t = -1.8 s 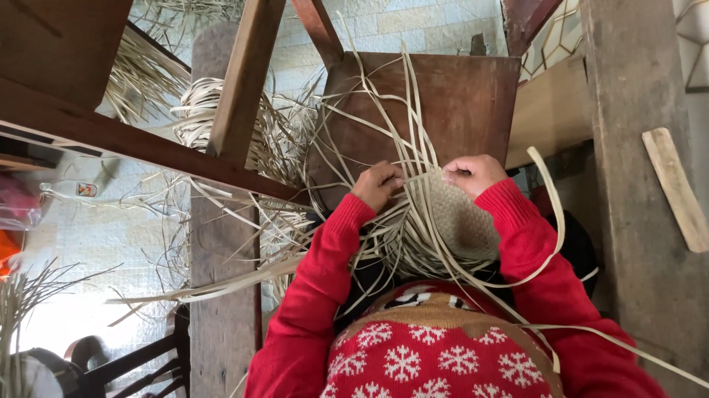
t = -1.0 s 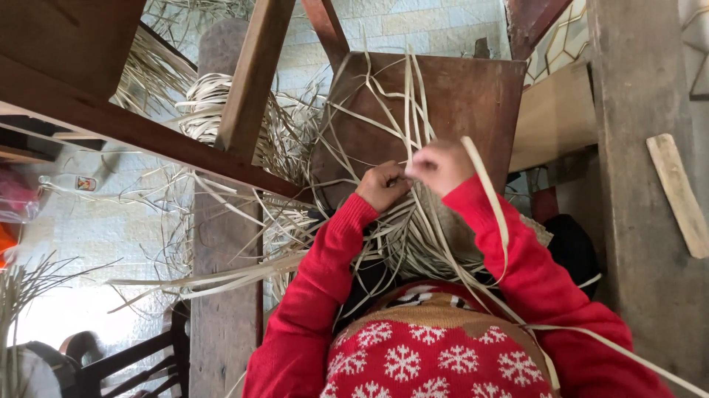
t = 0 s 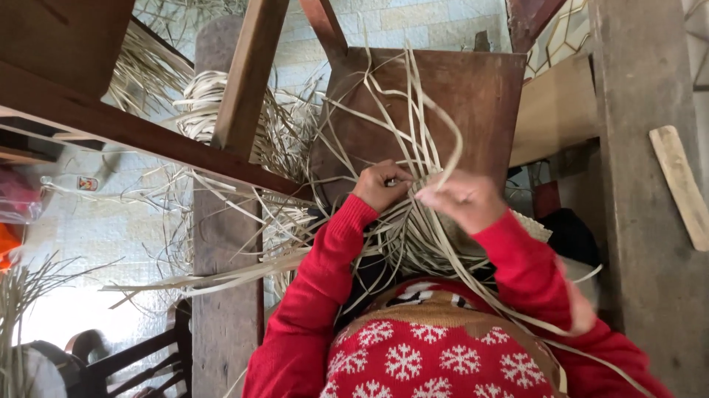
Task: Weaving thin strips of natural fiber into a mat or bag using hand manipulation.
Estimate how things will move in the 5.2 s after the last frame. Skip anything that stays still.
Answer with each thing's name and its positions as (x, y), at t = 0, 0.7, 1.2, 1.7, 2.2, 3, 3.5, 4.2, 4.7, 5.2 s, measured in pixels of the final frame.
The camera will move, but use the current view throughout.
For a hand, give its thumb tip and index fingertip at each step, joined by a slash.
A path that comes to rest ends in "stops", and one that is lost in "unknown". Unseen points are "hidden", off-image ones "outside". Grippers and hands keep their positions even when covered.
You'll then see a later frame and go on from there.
partly woven fiber mat with loose strips: (456, 227) (466, 215) (449, 220) (447, 219) (454, 222) (456, 219) (457, 225) stops
left hand: (411, 185)/(413, 178) (411, 186)/(413, 185) (423, 185)/(419, 181) (425, 179)/(422, 174) (425, 178)/(425, 175) (433, 178)/(429, 174) (430, 179)/(428, 178) (438, 187)/(431, 186) (435, 186)/(436, 181) (436, 181)/(429, 182)
right hand: (420, 201)/(418, 196) (418, 203)/(427, 204) (430, 171)/(429, 171) (425, 162)/(431, 155) (435, 185)/(445, 177) (436, 161)/(444, 152) (427, 210)/(443, 203) (438, 181)/(444, 175) (442, 177)/(449, 167) (445, 195)/(448, 192)

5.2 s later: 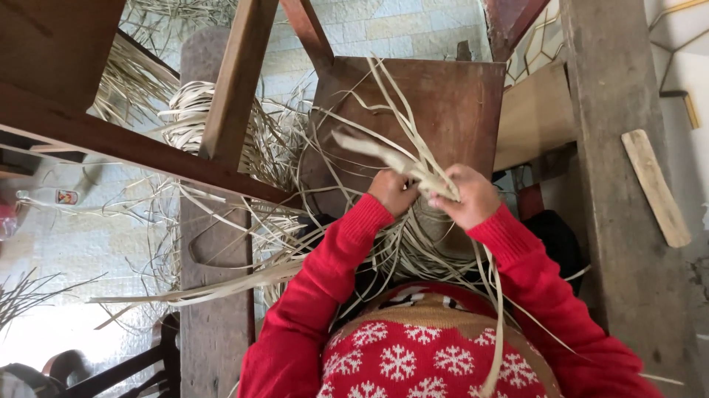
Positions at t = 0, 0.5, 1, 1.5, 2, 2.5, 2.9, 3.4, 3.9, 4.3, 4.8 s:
partly woven fiber mat with loose strips: (443, 230) (444, 221) (443, 218) (444, 218) (458, 222) (464, 206) (462, 209) (448, 214) stops
left hand: (424, 186)/(417, 186) (427, 189)/(426, 183) (432, 189)/(427, 180) (437, 193)/(432, 186) (432, 187)/(422, 191) (429, 152)/(430, 136) (381, 92)/(365, 77) (428, 164)/(427, 162) (421, 162)/(423, 163) (332, 215)/(314, 226) (425, 176)/(419, 178)
right hand: (433, 198)/(436, 195) (431, 174)/(436, 169) (427, 163)/(435, 159) (431, 172)/(442, 167) (527, 205)/(471, 210) (463, 200)/(438, 241) (432, 238)/(423, 236) (429, 171)/(433, 174) (429, 175)/(435, 170) (434, 179)/(436, 173) (427, 173)/(429, 170)

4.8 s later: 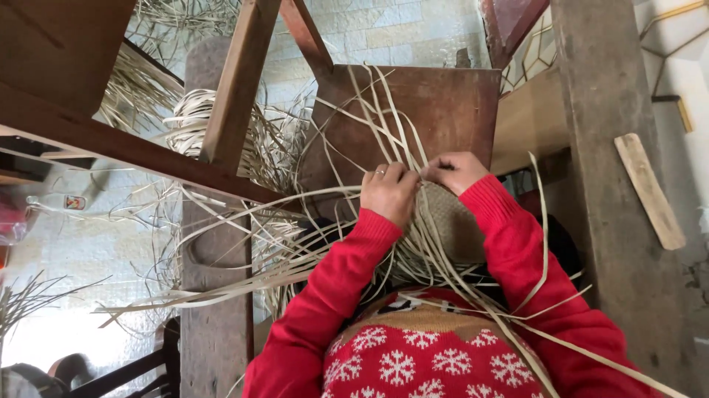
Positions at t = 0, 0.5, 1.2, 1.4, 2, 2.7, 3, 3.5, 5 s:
partly woven fiber mat with loose strips: (445, 219) (440, 222) (439, 225) (440, 225) (442, 222) (437, 221) (438, 219) (438, 222) (436, 232)
left hand: (419, 179)/(413, 181) (406, 189)/(382, 181) (419, 190)/(414, 189) (417, 185)/(414, 186) (416, 104)/(409, 99) (420, 183)/(416, 182) (408, 187)/(404, 186) (397, 190)/(396, 186) (397, 195)/(398, 191)
right hand: (422, 176)/(424, 174) (411, 174)/(419, 173) (424, 184)/(428, 185) (417, 167)/(422, 166) (426, 179)/(431, 174) (423, 178)/(425, 174) (421, 178)/(426, 176) (418, 188)/(432, 187) (395, 184)/(404, 188)

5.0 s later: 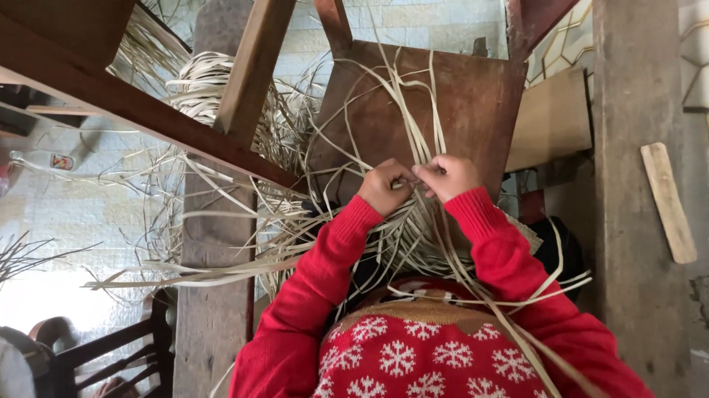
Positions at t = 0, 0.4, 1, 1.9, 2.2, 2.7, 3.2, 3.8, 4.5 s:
partly woven fiber mat with loose strips: (452, 227) (456, 215) (457, 227) (457, 230) (465, 219) (455, 217) (454, 215) (456, 226) (462, 225)
left hand: (414, 185)/(416, 180) (412, 181)/(413, 176) (416, 181)/(416, 177) (422, 181)/(421, 179) (429, 179)/(421, 180) (433, 175)/(429, 167) (431, 176)/(431, 169) (427, 179)/(429, 173) (436, 182)/(429, 179)
right hand: (415, 173)/(423, 179) (430, 159)/(431, 144) (422, 201)/(430, 201) (426, 195)/(427, 190) (466, 165)/(468, 153) (451, 159)/(457, 153) (431, 160)/(452, 161) (441, 204)/(455, 201) (435, 159)/(456, 159)

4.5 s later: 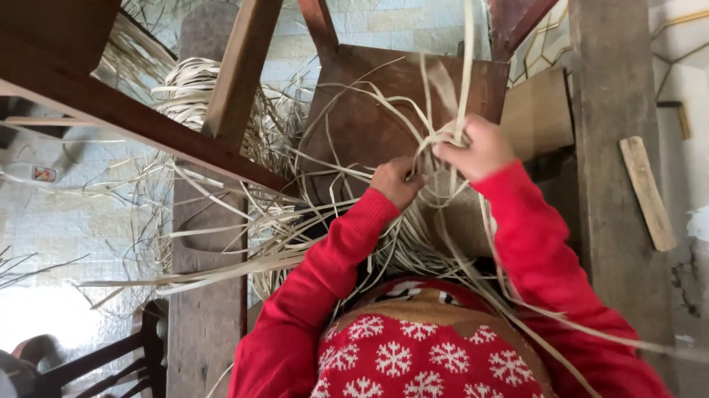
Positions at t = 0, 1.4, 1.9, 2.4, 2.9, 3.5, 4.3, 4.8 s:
partly woven fiber mat with loose strips: (450, 221) (448, 223) (448, 216) (445, 215) (443, 210) (448, 214) (443, 215) (463, 206)
left hand: (424, 180)/(416, 178) (424, 175)/(421, 171) (440, 181)/(431, 178) (439, 173)/(432, 163) (440, 180)/(433, 171) (441, 177)/(429, 180) (437, 160)/(437, 159) (383, 11)/(364, 6)
right hand: (421, 157)/(441, 157) (441, 192)/(462, 199) (433, 166)/(445, 158) (437, 159)/(458, 154) (429, 132)/(441, 126) (432, 170)/(457, 168) (453, 191)/(446, 177) (461, 257)/(461, 256)

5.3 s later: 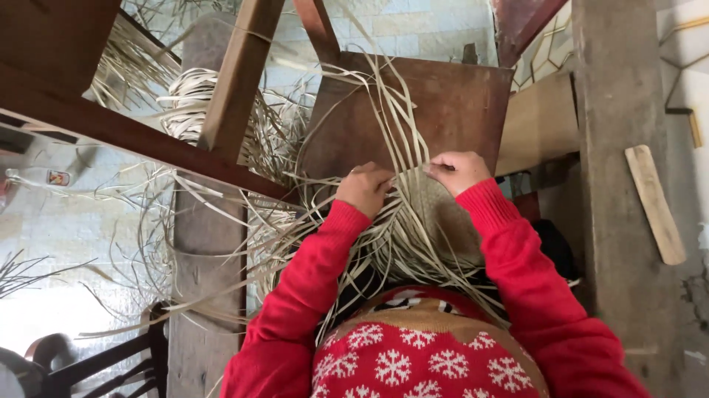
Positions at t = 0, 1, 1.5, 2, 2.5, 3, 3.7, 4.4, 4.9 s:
left hand: (392, 183)/(393, 178) (428, 168)/(434, 160) (446, 134)/(443, 125) (425, 167)/(421, 167) (429, 161)/(428, 163) (427, 177)/(419, 174) (404, 174)/(395, 165) (430, 180)/(409, 181) (426, 180)/(410, 184)
right hand: (425, 171)/(427, 163) (428, 184)/(433, 174) (425, 179)/(434, 176) (428, 181)/(437, 168) (435, 176)/(434, 169) (440, 174)/(438, 175) (439, 174)/(439, 172) stops

